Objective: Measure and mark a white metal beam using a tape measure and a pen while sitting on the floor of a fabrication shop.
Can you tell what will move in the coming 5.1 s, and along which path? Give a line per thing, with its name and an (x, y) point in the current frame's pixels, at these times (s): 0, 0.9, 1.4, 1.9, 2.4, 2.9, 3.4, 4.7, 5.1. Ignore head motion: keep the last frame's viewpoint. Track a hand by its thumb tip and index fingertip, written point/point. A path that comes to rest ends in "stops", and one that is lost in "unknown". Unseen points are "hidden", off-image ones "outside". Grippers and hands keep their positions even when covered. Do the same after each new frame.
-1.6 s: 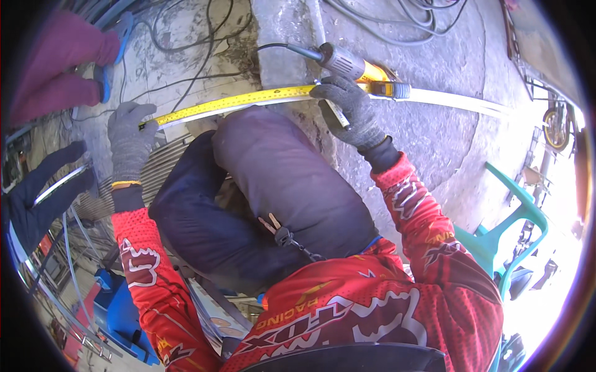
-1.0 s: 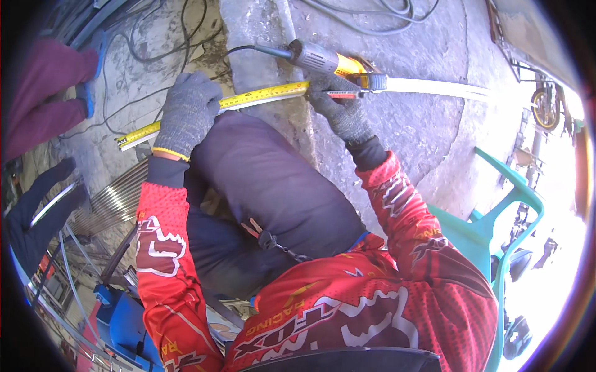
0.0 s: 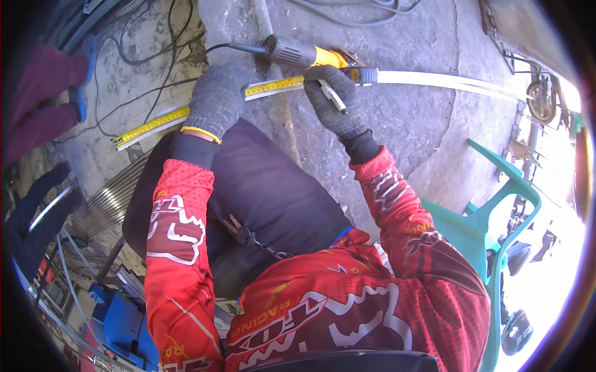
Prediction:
yellow tape measure: (259, 89) (271, 85) stops
white marker pen: (332, 96) (311, 108) (324, 92) (315, 96) stops
left hand: (238, 88)/(238, 84) (254, 83)/(257, 77) stops
right hand: (310, 87)/(310, 78) (299, 100)/(297, 85) (296, 90)/(298, 86) (287, 94)/(291, 87) stops

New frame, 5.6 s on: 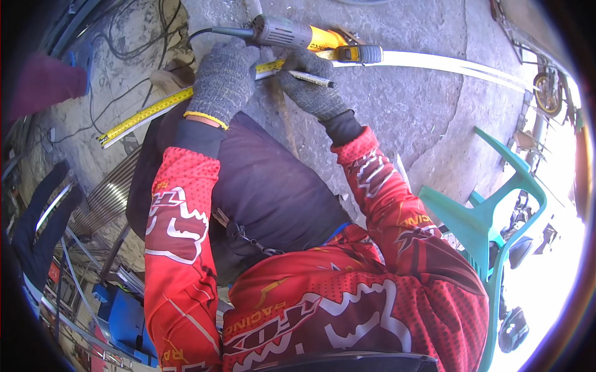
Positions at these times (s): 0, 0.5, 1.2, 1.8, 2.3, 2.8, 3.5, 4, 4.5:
yellow tape measure: (263, 68) (266, 66) (200, 87) (266, 67) (202, 87) (268, 67) stops
white marker pen: (310, 79) (315, 80) (363, 64) (350, 70) (340, 69) (348, 71) (321, 76) (315, 83) (312, 83)
left hand: (249, 65)/(248, 58) (250, 64)/(250, 58) (264, 61)/(269, 56) (258, 64)/(265, 58) (264, 62)/(267, 55) (257, 63)/(264, 55) (254, 65)/(254, 60) stops
right hand: (281, 77)/(286, 71) (284, 79)/(290, 72) (348, 53)/(359, 36) (348, 56)/(349, 37) (328, 48)/(330, 34) (316, 57)/(318, 57) (286, 73)/(295, 69) (284, 80)/(289, 75) (282, 81)/(289, 75)

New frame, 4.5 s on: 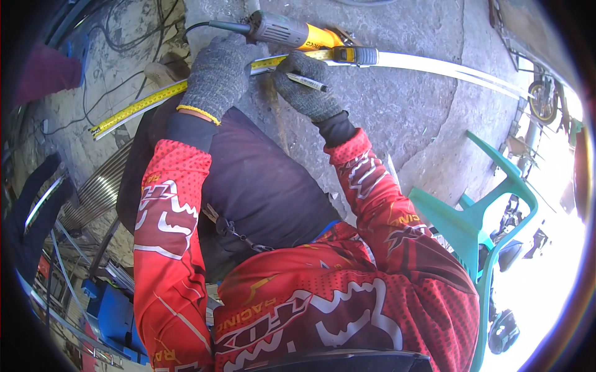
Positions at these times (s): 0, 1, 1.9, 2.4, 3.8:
yellow tape measure: (259, 64) (258, 64) (259, 64) (259, 65) (176, 52)
white marker pen: (304, 81) (300, 81) (302, 81) (308, 79) (342, 33)
left hand: (246, 61)/(246, 55) (246, 61)/(246, 54) (246, 61)/(248, 52) (245, 61)/(253, 52) (174, 173)/(173, 161)
right hand: (274, 79)/(281, 72) (272, 82)/(278, 71) (273, 79)/(280, 72) (275, 77)/(282, 71) (330, 32)/(334, 12)

